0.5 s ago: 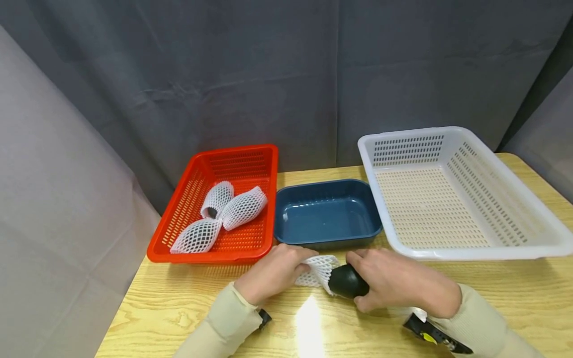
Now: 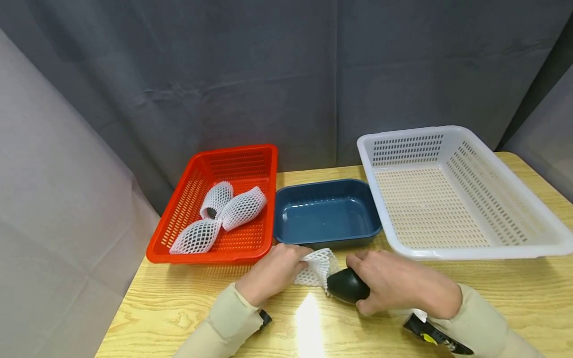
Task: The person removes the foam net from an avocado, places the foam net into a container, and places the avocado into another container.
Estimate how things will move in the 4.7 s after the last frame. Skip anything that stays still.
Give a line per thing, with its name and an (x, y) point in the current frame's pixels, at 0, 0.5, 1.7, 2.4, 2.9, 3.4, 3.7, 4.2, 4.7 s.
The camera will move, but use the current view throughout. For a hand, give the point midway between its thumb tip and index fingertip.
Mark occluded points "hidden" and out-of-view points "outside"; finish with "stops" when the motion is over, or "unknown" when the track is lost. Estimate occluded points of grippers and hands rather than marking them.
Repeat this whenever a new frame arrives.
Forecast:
white foam net sleeve: (315, 268) (316, 264) (318, 267) (321, 265) (321, 258) (320, 244) (318, 234) (314, 222) (315, 207)
left hand: (320, 260) (317, 257) (319, 263) (321, 260) (322, 253) (318, 241) (316, 232) (312, 220) (313, 206)

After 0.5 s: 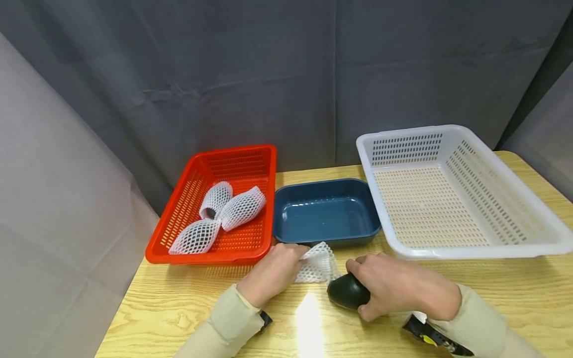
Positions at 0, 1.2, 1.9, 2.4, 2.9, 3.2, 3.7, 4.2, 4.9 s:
white foam net sleeve: (315, 264) (318, 267) (320, 265) (321, 258) (319, 244) (317, 234) (313, 222) (314, 207) (323, 199)
left hand: (316, 256) (319, 263) (320, 260) (321, 253) (318, 241) (316, 232) (311, 220) (312, 206) (322, 199)

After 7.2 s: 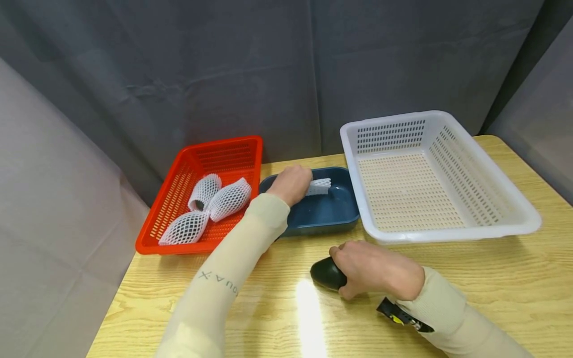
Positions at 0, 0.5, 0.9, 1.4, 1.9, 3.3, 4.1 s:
white foam net sleeve: (315, 187) (315, 190) (317, 195) (318, 199) (317, 203) (303, 206) (303, 206)
left hand: (317, 186) (316, 193) (317, 202) (320, 208) (320, 209) (283, 180) (268, 186)

